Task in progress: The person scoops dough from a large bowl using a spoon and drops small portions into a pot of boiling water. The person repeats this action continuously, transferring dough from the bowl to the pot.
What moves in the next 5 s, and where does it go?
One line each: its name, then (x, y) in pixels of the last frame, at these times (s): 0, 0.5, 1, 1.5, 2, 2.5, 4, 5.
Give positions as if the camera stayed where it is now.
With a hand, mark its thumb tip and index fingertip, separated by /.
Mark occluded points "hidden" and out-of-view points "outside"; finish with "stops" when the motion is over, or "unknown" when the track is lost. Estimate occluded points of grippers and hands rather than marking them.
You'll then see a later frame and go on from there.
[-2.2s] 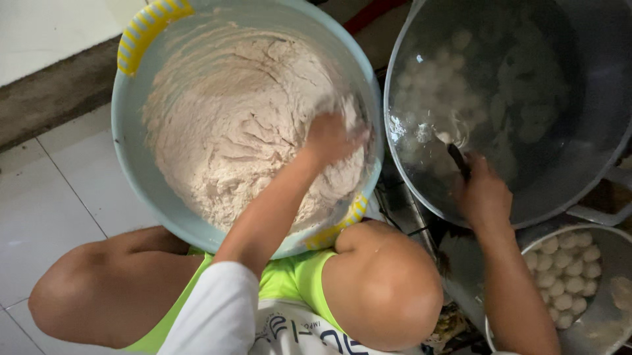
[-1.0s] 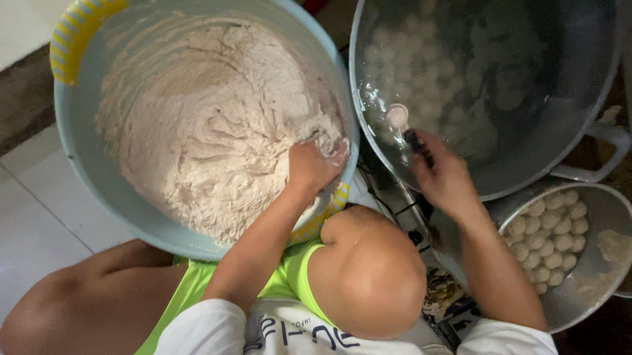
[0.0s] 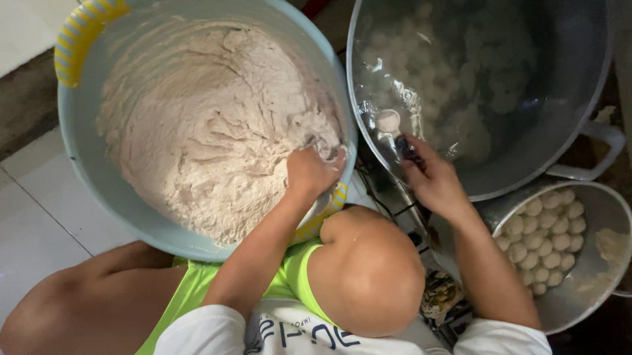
small white spoon with black handle: (401, 141) (371, 157) (365, 166) (415, 119) (384, 153) (357, 173) (417, 137) (396, 123)
left hand: (343, 150)/(321, 161) (352, 152)/(344, 149) (319, 156)/(298, 157) (307, 148)/(286, 152) (347, 152)/(341, 148) (344, 159)/(334, 151) (344, 149)/(334, 147) (210, 180)/(195, 187)
right hand: (406, 165)/(407, 137) (390, 179)/(387, 154) (384, 181)/(371, 167) (419, 141)/(425, 120) (404, 172)/(400, 156) (378, 191)/(367, 169) (426, 157)/(428, 134) (408, 146)/(397, 128)

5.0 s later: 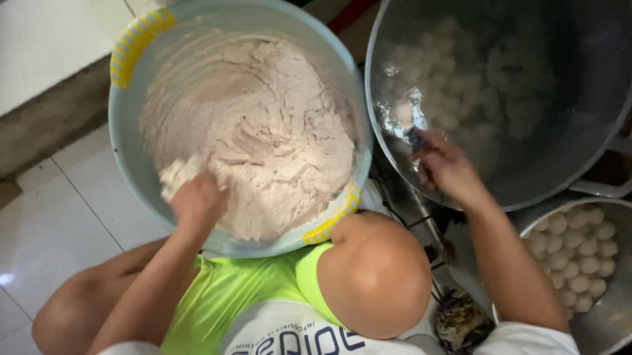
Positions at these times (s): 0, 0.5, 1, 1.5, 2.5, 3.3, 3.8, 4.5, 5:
small white spoon with black handle: (413, 133) (443, 104) (424, 143) (372, 174) (385, 169) (395, 151) (402, 155) (403, 140) (433, 112)
left hand: (231, 180)/(217, 186) (286, 196)/(281, 199) (359, 149)/(348, 153) (363, 164)/(353, 157) (344, 144)/(333, 146) (352, 153)/(331, 153) (358, 153)/(353, 152) (349, 175)/(318, 186) (356, 153)/(345, 152)
right hand: (423, 156)/(414, 138) (448, 127)/(454, 105) (432, 167)/(431, 150) (387, 195)/(381, 169) (411, 185)/(403, 162) (411, 172)/(405, 153) (416, 175)/(415, 158) (412, 163)/(409, 147) (437, 137)/(445, 120)

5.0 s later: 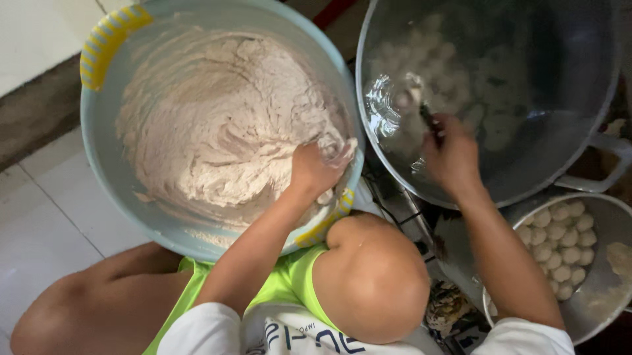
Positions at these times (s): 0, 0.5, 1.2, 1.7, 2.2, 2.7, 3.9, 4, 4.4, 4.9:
small white spoon with black handle: (424, 109) (370, 164) (426, 134) (366, 177) (422, 140) (369, 176) (427, 133) (404, 151) (370, 174) (418, 140)
left hand: (348, 152)/(335, 151) (352, 161)/(350, 156) (349, 149)/(341, 151) (353, 168)/(346, 161) (350, 156)/(340, 157) (355, 167)/(349, 163) (351, 150)/(342, 155) (354, 152)/(346, 153) (360, 162)/(349, 156) (352, 153)/(340, 158)
right hand: (428, 135)/(435, 118) (383, 189)/(381, 164) (427, 155)/(429, 133) (382, 194)/(372, 171) (429, 161)/(431, 135) (383, 195)/(376, 172) (419, 153)/(433, 133) (407, 170)/(414, 153) (381, 194)/(378, 167) (426, 161)/(429, 135)

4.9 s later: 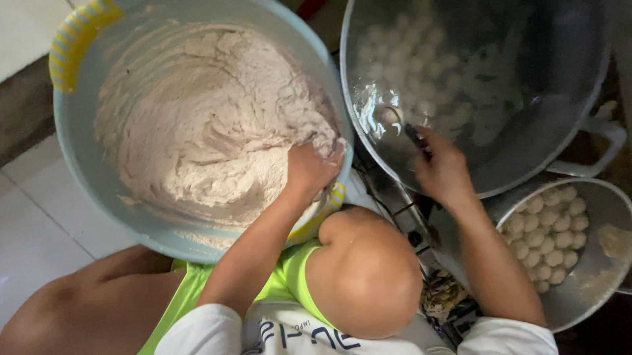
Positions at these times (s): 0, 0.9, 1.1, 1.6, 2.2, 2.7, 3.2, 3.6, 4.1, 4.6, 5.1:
small white spoon with black handle: (408, 129) (394, 126) (405, 109) (412, 131) (360, 167) (414, 133) (361, 169) (407, 144) (368, 164) (377, 150) (409, 107)
left hand: (342, 144)/(331, 150) (335, 152)/(307, 165) (332, 157)/(305, 169) (344, 146)/(337, 145) (347, 155)/(333, 152) (342, 148)/(334, 146) (351, 158)/(344, 153) (344, 153)/(326, 157) (351, 158)/(343, 153) (294, 117)/(280, 132) (332, 140)/(301, 141)
right hand: (417, 150)/(419, 124) (401, 148)/(400, 126) (410, 129)/(414, 105) (407, 152)/(417, 137) (375, 183)/(369, 158) (417, 155)/(419, 130) (376, 188)/(370, 163) (416, 169)/(416, 144) (387, 185)/(382, 159) (393, 166)/(383, 147) (413, 131)/(423, 108)

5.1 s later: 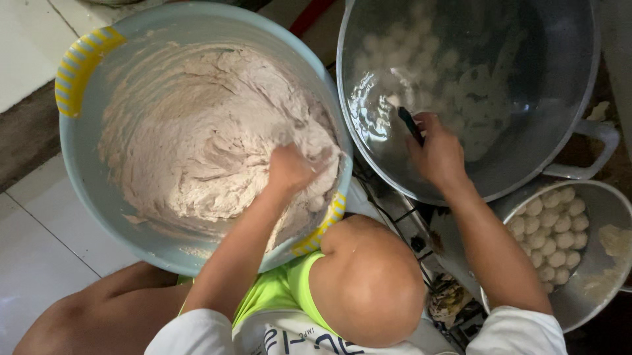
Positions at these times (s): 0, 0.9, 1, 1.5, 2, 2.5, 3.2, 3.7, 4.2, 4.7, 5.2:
small white spoon with black handle: (405, 116) (359, 177) (364, 170) (397, 148) (362, 178) (415, 158) (363, 182) (410, 146) (421, 144) (361, 183) (415, 159)
left hand: (332, 151)/(301, 152) (346, 168)/(336, 162) (341, 164)/(330, 162) (342, 155)/(337, 156) (350, 169)/(340, 162) (347, 164)/(336, 164) (347, 172)/(337, 171) (328, 172)/(305, 160) (343, 162)/(334, 159) (347, 170)/(340, 166) (345, 162)/(333, 161)
right hand: (410, 139)/(419, 116) (378, 193)/(370, 175) (385, 188)/(376, 169) (407, 166)/(406, 145) (378, 197)/(368, 173) (423, 179)/(424, 155) (379, 200)/(369, 179) (416, 168)/(419, 141) (421, 169)/(424, 150) (376, 200)/(371, 179) (424, 176)/(424, 153)

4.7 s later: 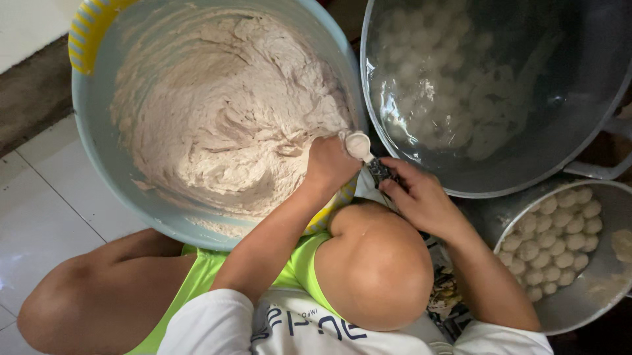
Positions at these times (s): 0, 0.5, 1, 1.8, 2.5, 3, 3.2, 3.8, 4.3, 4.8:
small white spoon with black handle: (373, 165) (430, 144) (378, 162) (420, 144) (383, 142) (423, 89) (438, 81) (374, 156) (410, 125) (380, 149)
left hand: (359, 152)/(352, 148) (358, 143)/(345, 142) (365, 153)/(360, 147) (362, 147)/(352, 145) (335, 128)/(307, 132) (345, 142)/(324, 143) (354, 134)/(343, 136) (359, 151)/(356, 140) (353, 140)/(337, 144) (361, 144)/(355, 137)
right hand: (387, 183)/(383, 161) (438, 162)/(441, 140) (390, 179)/(388, 154) (425, 167)/(427, 145) (400, 161)/(391, 142) (423, 113)/(434, 88) (435, 107)/(448, 85) (387, 178)/(387, 150) (417, 150)/(417, 124) (396, 170)/(396, 147)

